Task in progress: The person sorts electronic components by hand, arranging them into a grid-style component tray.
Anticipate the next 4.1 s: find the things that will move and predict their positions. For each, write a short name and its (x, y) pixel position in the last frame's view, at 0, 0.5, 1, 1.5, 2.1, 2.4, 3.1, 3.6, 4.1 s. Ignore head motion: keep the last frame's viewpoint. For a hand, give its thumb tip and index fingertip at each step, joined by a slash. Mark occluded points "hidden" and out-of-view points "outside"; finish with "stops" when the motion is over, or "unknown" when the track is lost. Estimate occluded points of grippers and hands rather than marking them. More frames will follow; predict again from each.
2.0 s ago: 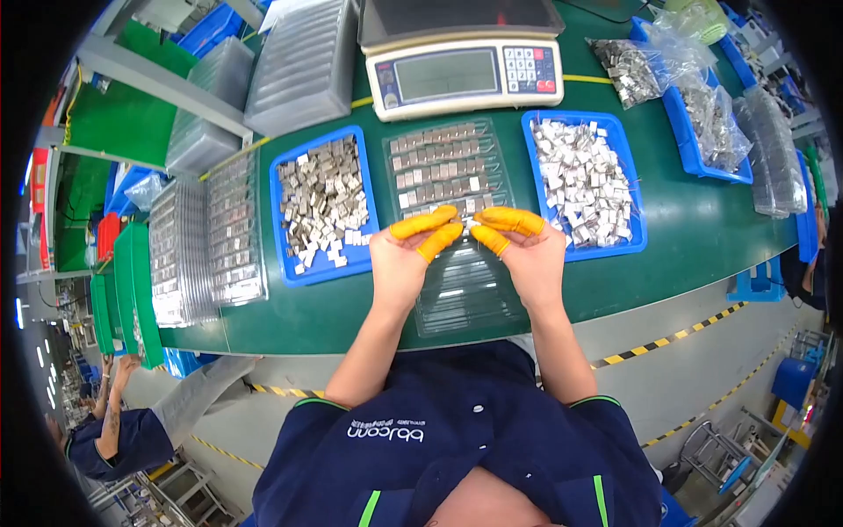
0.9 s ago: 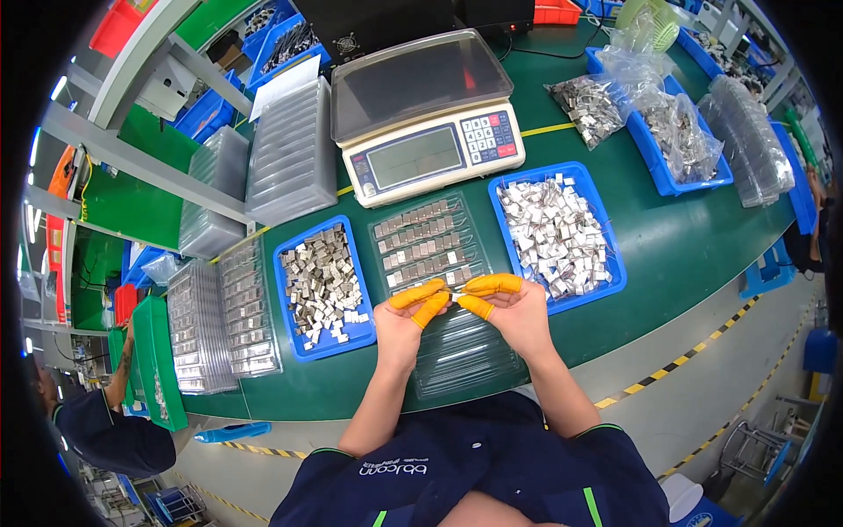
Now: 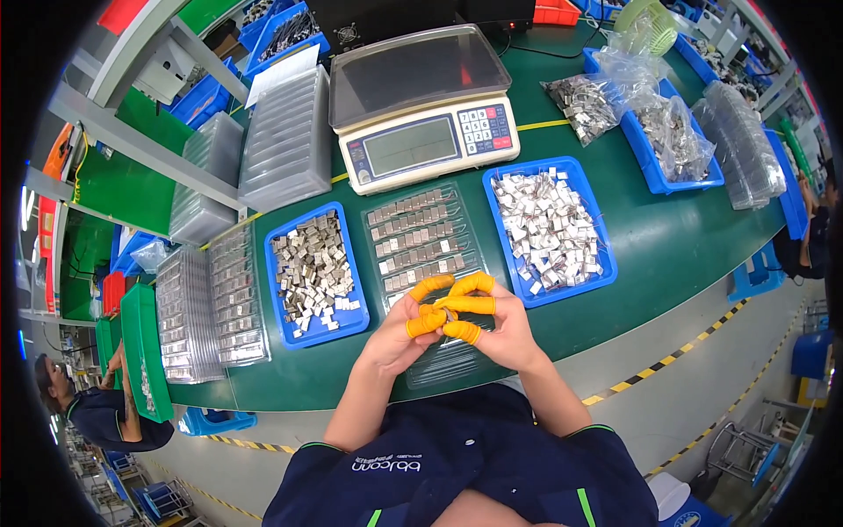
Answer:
metal connector shell: (445, 314) (427, 298) (410, 306) (410, 318) (440, 289) (431, 292) (427, 290) stops
left hand: (438, 312)/(449, 279) (416, 310)/(418, 300) (399, 311)/(408, 303) (409, 327)/(419, 321) (373, 343)/(378, 334) (359, 344)/(361, 333) (359, 344)/(359, 330) (416, 338)/(414, 316) (428, 331)/(404, 297)
right hand: (447, 332)/(445, 309) (439, 306)/(432, 282) (434, 299)/(420, 281) (428, 322)/(420, 314) (468, 295)/(460, 284) (452, 300)/(456, 289) unknown

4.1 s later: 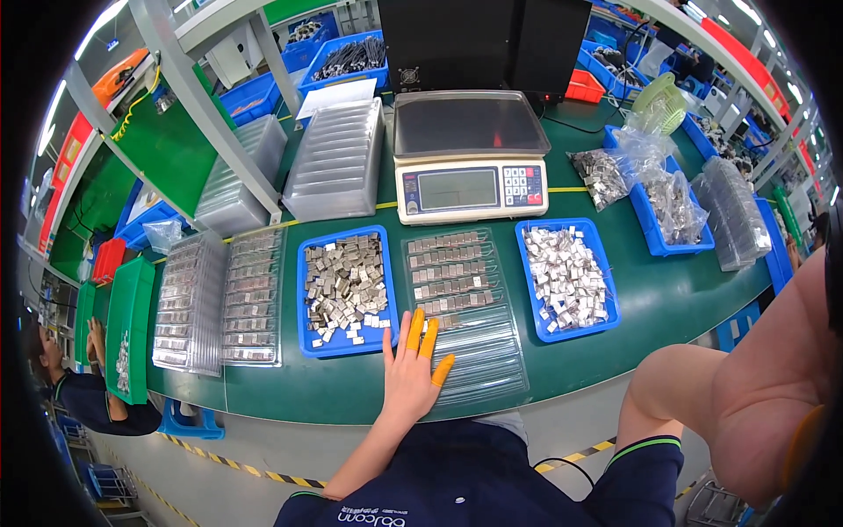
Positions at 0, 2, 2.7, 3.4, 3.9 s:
left hand: (450, 358)/(431, 323) (415, 345)/(417, 330) (380, 335)/(374, 322) (369, 324)/(356, 312) (353, 322)/(345, 313)

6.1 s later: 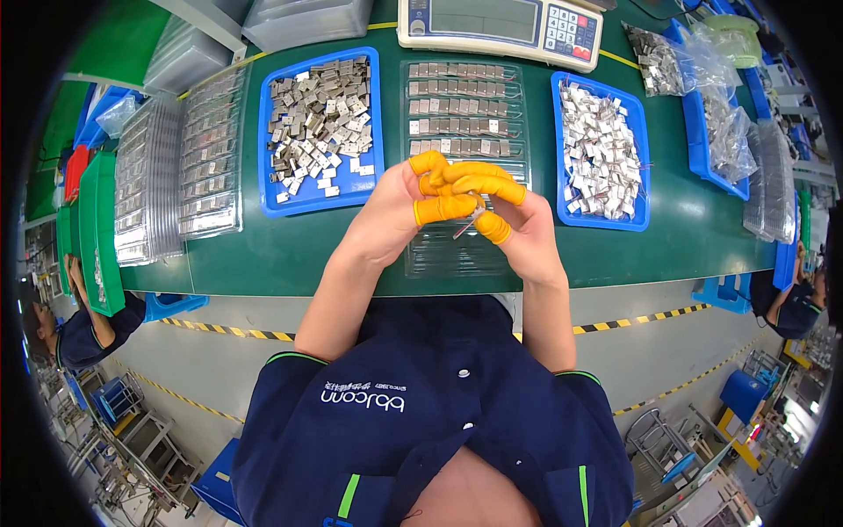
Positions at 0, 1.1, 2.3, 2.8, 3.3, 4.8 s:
metal connector shell: (474, 202) (466, 212) (467, 167) stops
metal connector shell: hidden hidden hidden hidden (368, 160) (480, 227)
white connector insert: hidden hidden hidden hidden (597, 150) (489, 231)
left hand: (469, 202)/(450, 178) (452, 216)/(455, 205) (356, 179)/(350, 157) (356, 182)/(353, 163) (358, 167)/(355, 138) (467, 225)/(468, 189)
right hand: (467, 219)/(460, 179) (477, 226)/(483, 206) (594, 172)/(603, 157) (604, 164)/(614, 153) (588, 163)/(599, 143) (485, 243)/(481, 179)

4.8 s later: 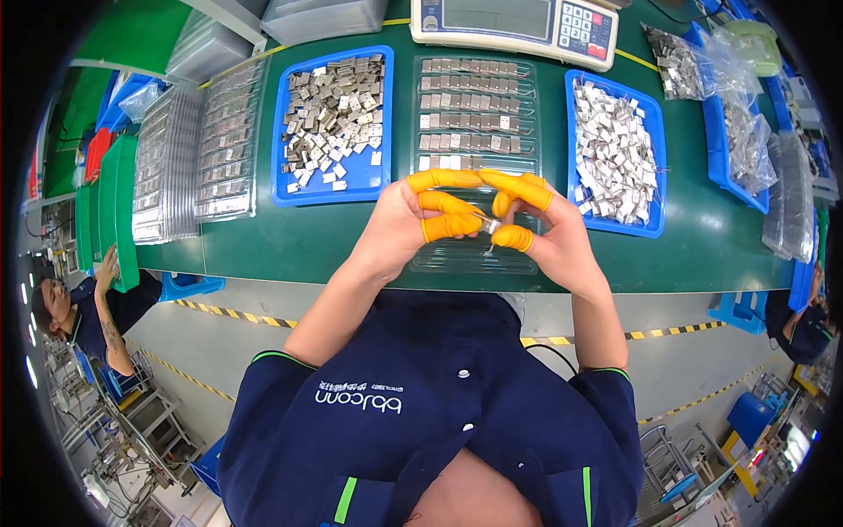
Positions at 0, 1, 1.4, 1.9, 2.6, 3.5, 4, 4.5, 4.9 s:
metal connector shell: (482, 221) (472, 191) (468, 179) (483, 164) stops
metal connector shell: hidden hidden hidden hidden hidden (363, 153) (378, 150) (454, 160) (450, 162)
left hand: (471, 219)/(474, 184) (473, 194)/(484, 183) (451, 206)/(451, 184) (376, 223)/(376, 204) (369, 160)/(361, 143) (360, 164)/(353, 150) (373, 165)/(363, 147) (440, 177)/(439, 150) (435, 184)/(436, 163)
right hand: (488, 239)/(487, 174) (486, 208)/(492, 181) (497, 198)/(493, 181) (510, 184)/(509, 173) (598, 156)/(600, 141) (633, 162)/(638, 149) (611, 161)/(615, 144) (477, 177)/(483, 155) (470, 179)/(472, 162)

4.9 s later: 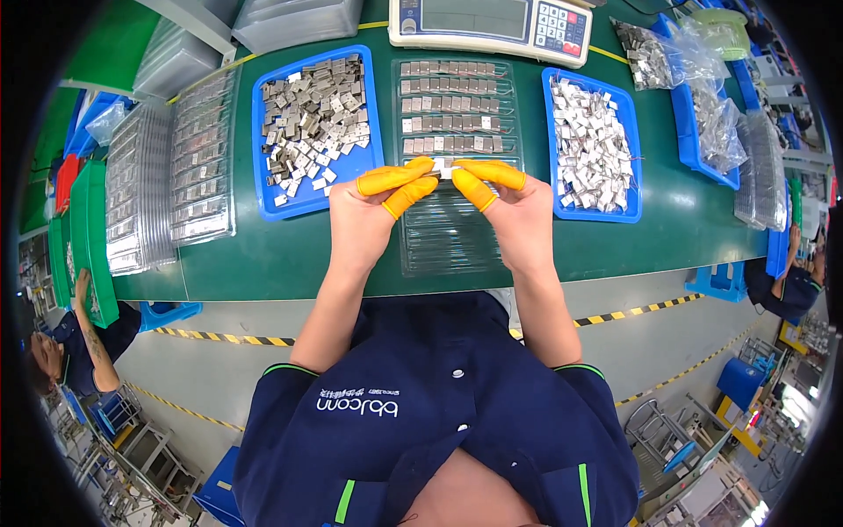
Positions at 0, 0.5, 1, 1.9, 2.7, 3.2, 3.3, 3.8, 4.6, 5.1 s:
metal connector shell: (437, 166) (449, 231) (450, 271) (480, 165) stops
white connector insert: (448, 173) (461, 234) (461, 277) hidden hidden hidden hidden hidden hidden hidden
metal connector shell: hidden hidden hidden hidden hidden (359, 137) (356, 133) (447, 165) (455, 187) (458, 192)
white connector insert: hidden hidden hidden hidden hidden hidden hidden (514, 157) (471, 189) (473, 195)
left hand: (424, 189)/(423, 168) (431, 240)/(435, 217) (430, 277)/(439, 253) (349, 186)/(343, 152) (350, 142)/(341, 118) (353, 146)/(351, 131) (351, 145)/(348, 133) (441, 175)/(444, 157) (444, 194)/(445, 169) (448, 196)/(449, 175)
right hand: (460, 182)/(460, 165) (463, 250)/(462, 223) (459, 295)/(447, 251) (495, 179)/(493, 168) (583, 166)/(593, 152) (590, 176)/(594, 162) (595, 168)/(601, 156) (524, 168)/(529, 141) (481, 203)/(486, 188) (481, 212)/(486, 195)

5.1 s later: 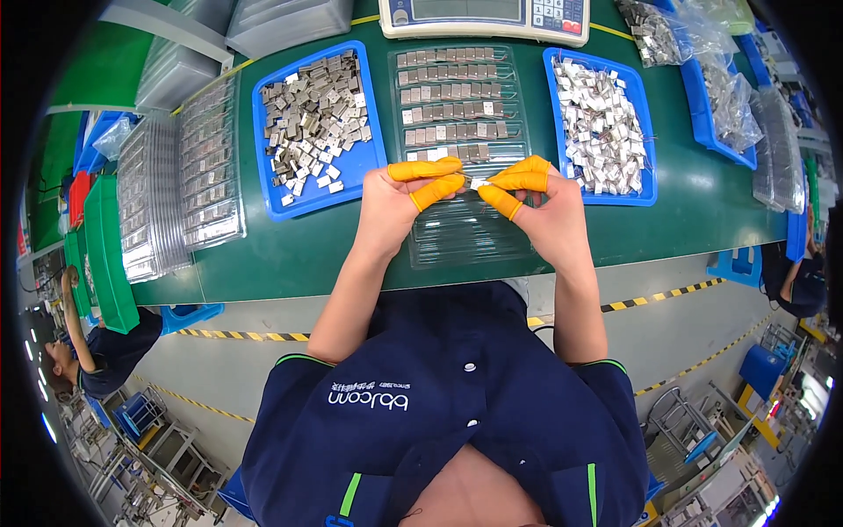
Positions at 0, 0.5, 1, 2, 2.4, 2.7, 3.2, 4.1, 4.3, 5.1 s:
metal connector shell: (466, 180) (464, 190) (474, 212) (479, 197) (500, 158) (495, 152) stops
white connector insert: (478, 183) (473, 193) (480, 216) hidden hidden hidden hidden hidden hidden hidden
metal connector shell: hidden hidden hidden hidden hidden hidden hidden (321, 100) (348, 113) (449, 138)
left hand: (452, 185)/(454, 164) (448, 193)/(449, 169) (464, 210)/(461, 171) (467, 199)/(468, 190) (440, 169)/(446, 153) (364, 166)/(368, 151) (337, 144)/(332, 125) (314, 106)/(317, 95) (343, 123)/(346, 114) (441, 154)/(442, 132)
right hand: (488, 200)/(492, 182) (485, 210)/(490, 195) (474, 219)/(483, 183) (497, 204)/(495, 185) (518, 177)/(516, 164) (516, 165)/(516, 152) (594, 151)/(605, 129) (620, 142)/(631, 132) (612, 137)/(623, 123) (527, 149)/(535, 122)

